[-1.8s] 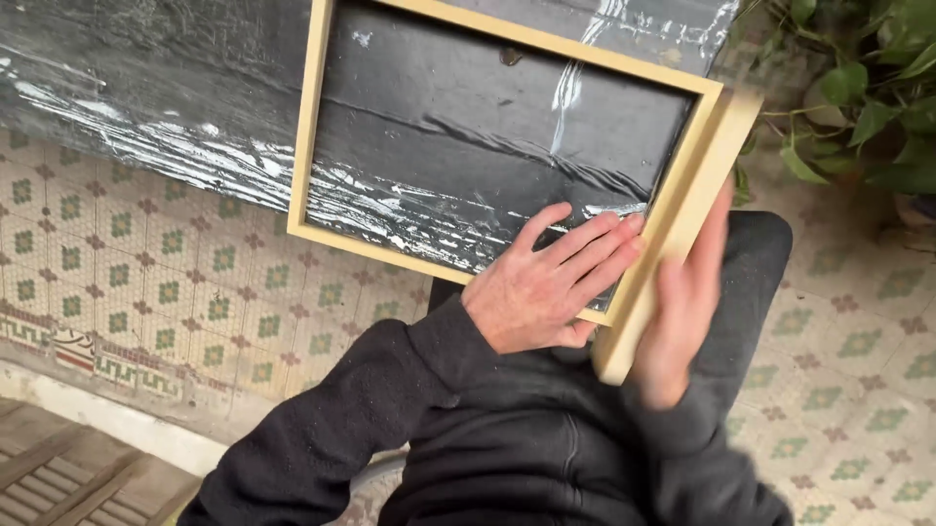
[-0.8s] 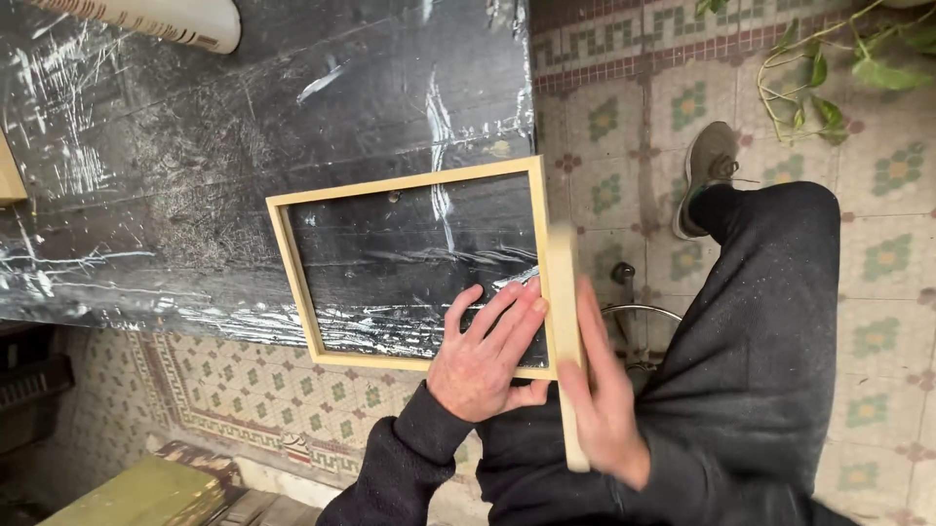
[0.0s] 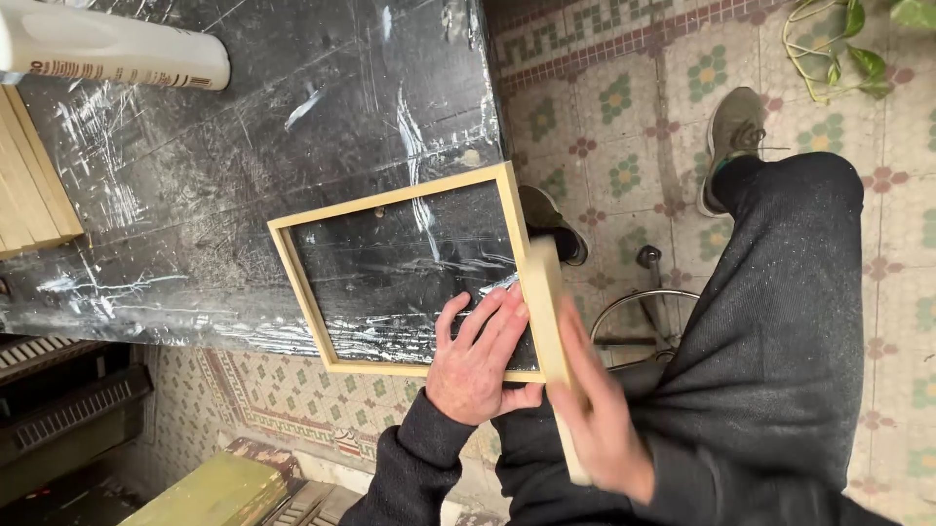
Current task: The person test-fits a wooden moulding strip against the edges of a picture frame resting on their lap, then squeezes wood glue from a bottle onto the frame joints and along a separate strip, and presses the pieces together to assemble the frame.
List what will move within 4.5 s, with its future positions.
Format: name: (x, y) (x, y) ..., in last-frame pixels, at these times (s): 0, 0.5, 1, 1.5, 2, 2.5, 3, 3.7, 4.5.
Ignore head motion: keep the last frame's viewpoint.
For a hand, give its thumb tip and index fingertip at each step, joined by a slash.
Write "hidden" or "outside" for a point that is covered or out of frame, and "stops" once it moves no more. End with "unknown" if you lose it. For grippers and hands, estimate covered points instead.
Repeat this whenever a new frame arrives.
wooden sanding block: (556, 362) (556, 376) (551, 360) (532, 320) (522, 271) (502, 218) (504, 174) (522, 328) (525, 357)
left hand: (551, 383)/(520, 303) (545, 377)/(517, 300) (540, 368)/(515, 292) (524, 375)/(500, 301) (527, 380)/(504, 308) (529, 387)/(502, 309) (520, 388)/(498, 311) stops
right hand: (555, 361)/(564, 291) (551, 366)/(561, 298) (552, 371)/(566, 304) (533, 329)/(540, 265) (511, 286)/(537, 218) (486, 232)/(519, 156) (488, 194)/(525, 109) (513, 340)/(538, 278) (514, 355)/(540, 287)

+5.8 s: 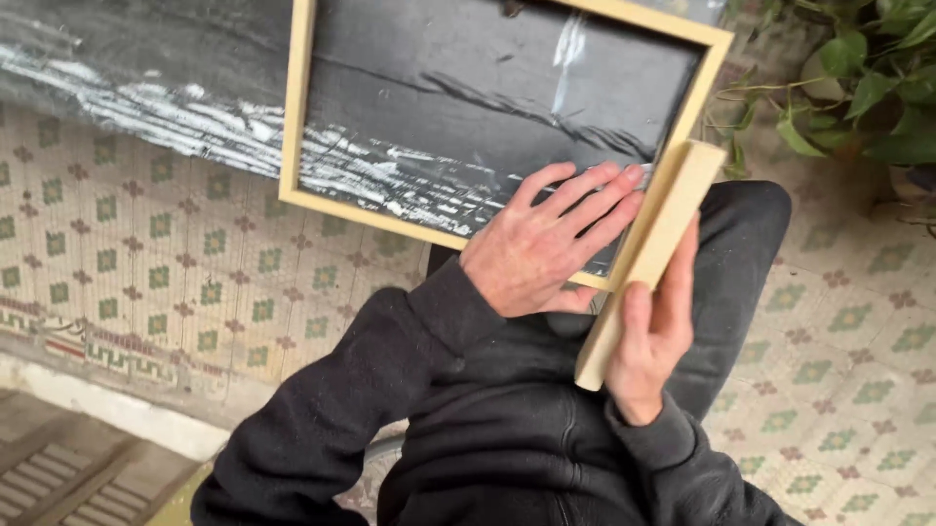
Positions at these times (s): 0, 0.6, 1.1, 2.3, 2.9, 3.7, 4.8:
light wooden picture frame: (490, 110) (490, 110) (516, 129) (510, 79) (495, 100) (545, 119) (759, 89)
wooden sanding block: (651, 263) (695, 129) (742, 49) (756, 69) (645, 254) (867, 20) (750, 230)
left hand: (593, 305)/(632, 194) (598, 309)/(635, 198) (591, 307)/(639, 208) (588, 299)/(647, 188) (590, 311)/(637, 201) (587, 288)/(640, 256) (647, 215)/(655, 122)
right hand: (651, 261)/(705, 205) (682, 155)/(732, 93) (716, 107)/(780, 31) (735, 103)/(798, 42) (630, 276)/(673, 224) (853, 18)/outside (745, 238)/(766, 192)

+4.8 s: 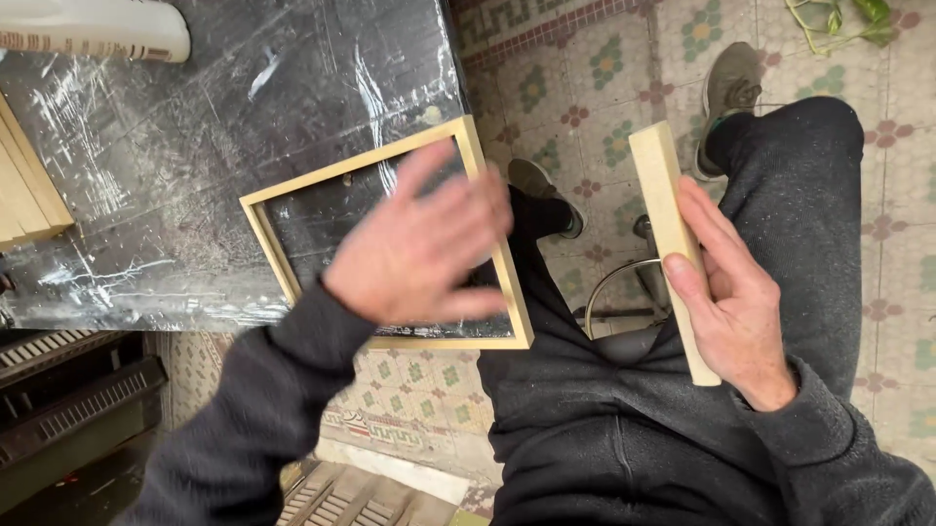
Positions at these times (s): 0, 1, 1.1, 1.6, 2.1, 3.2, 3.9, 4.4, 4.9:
wooden sanding block: (674, 251) (676, 262) (674, 262) (679, 253) (680, 255) (511, 190) (505, 224) (486, 143) (487, 159)
left hand: (510, 300)/(495, 207) (518, 270)/(488, 159) (525, 327)/(506, 206) (510, 344)/(531, 303) (510, 309)/(495, 206) (511, 359)/(503, 262) (509, 365)/(495, 273) stops
right hand: (670, 263)/(679, 199) (675, 267)/(682, 206) (671, 270)/(680, 208) (676, 260)/(684, 201) (676, 264)/(687, 203) (515, 204)/(522, 136) (513, 245)/(513, 183) (495, 161)/(504, 93) (498, 185)/(506, 115)

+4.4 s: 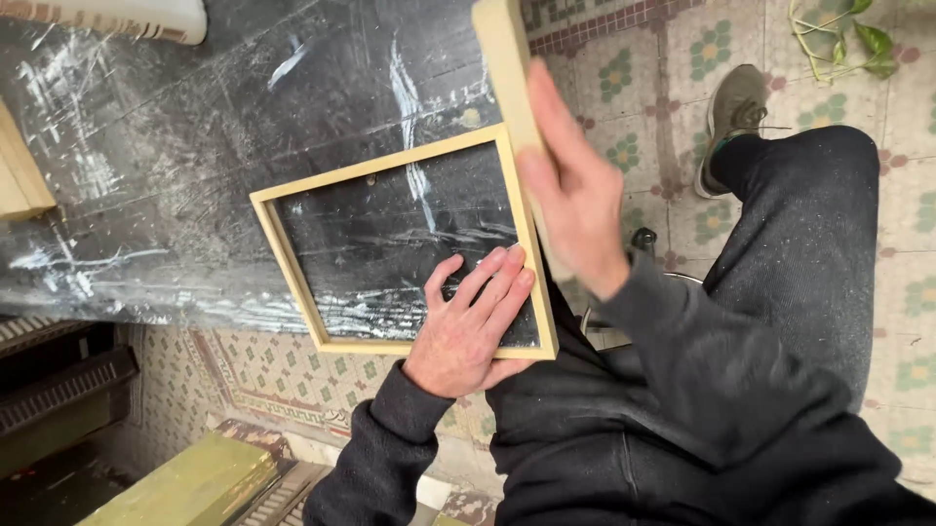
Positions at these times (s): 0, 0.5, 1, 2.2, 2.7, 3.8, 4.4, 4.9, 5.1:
wooden sanding block: (522, 134) (525, 152) (544, 264) (537, 226) (555, 320) (507, 73) (699, 292) (745, 294) (736, 285)
left hand: (537, 358)/(525, 269) (533, 362)/(525, 271) (530, 359)/(522, 267) (532, 360)/(524, 268) (533, 358)/(523, 268) (529, 368)/(519, 278) (530, 367)/(546, 345) (507, 192)/(474, 67) (537, 379)/(544, 244)
right hand: (531, 153)/(544, 83) (535, 178)/(547, 106) (552, 287)/(561, 230) (543, 243)/(550, 178) (565, 340)/(565, 290) (520, 84)/outside (702, 315)/(723, 257) (745, 318)/(772, 252) (739, 306)/(765, 239)

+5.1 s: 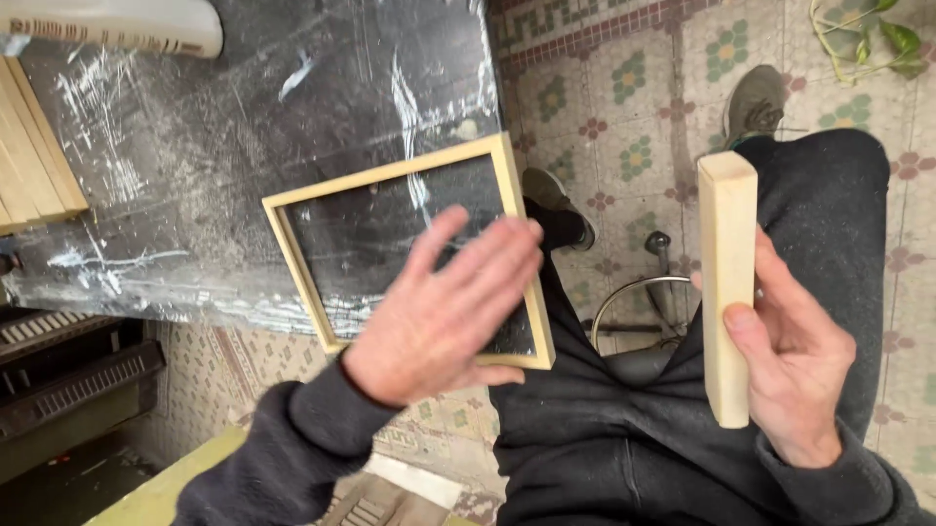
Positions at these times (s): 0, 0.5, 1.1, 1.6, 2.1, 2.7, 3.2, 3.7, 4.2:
light wooden picture frame: (414, 260) (400, 264) (381, 273) (355, 275) (378, 269) (390, 278) (406, 269) stops
wooden sanding block: (727, 285) (575, 288) (533, 179) (520, 301) (511, 160) (546, 320) (504, 147) (524, 230) (550, 347)
left hand: (526, 381)/(530, 246) (525, 362)/(523, 294) (529, 381)/(511, 272) (523, 388)/(482, 270) (536, 380)/(505, 261) (530, 375)/(505, 261) (540, 364)/(504, 256) (533, 369)/(505, 260) (536, 375)/(503, 264)
right hand: (730, 305)/(755, 238) (572, 295)/(584, 221) (518, 192)/(551, 107) (508, 300)/(542, 218) (501, 199)/(544, 106) (541, 314)/(556, 242) (512, 180)/(517, 100) (535, 260)/(538, 186) (553, 353)/(554, 288)

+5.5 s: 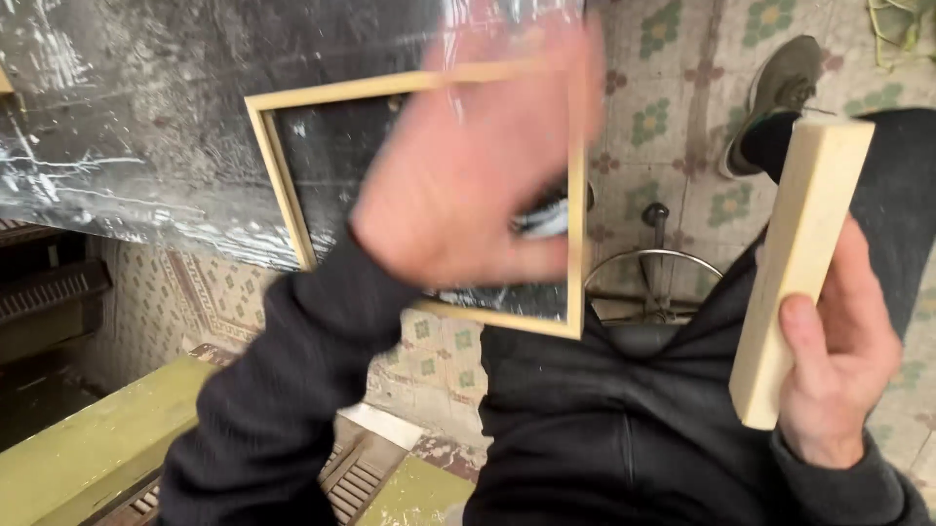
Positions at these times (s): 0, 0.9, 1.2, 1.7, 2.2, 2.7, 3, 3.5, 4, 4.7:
light wooden picture frame: (431, 197) (439, 196) (430, 182) (438, 187) (336, 248) (223, 267) (372, 234) (377, 296) (392, 313) (356, 341)
wooden sanding block: (797, 270) (787, 291) (786, 286) (724, 311) (733, 276) (722, 287) (642, 414) outside outside outside
left hand: (577, 246)/(576, 110) (609, 366)/(594, 282) (598, 348)/(595, 279) (535, 336)/(568, 295) (421, 438)/(387, 420) (197, 408)/(112, 389) (14, 172)/(18, 165) (56, 82)/(88, 98) (16, 106)/(77, 81) (73, 225)/(139, 184)
right hand: (784, 293)/(832, 224) (780, 314)/(829, 239) (782, 312)/(824, 234) (723, 337)/(756, 262) (729, 287)/(755, 209) (727, 300)/(748, 211) (683, 449)/(638, 361) outside/(551, 501) outside/(582, 484) outside/(526, 494)

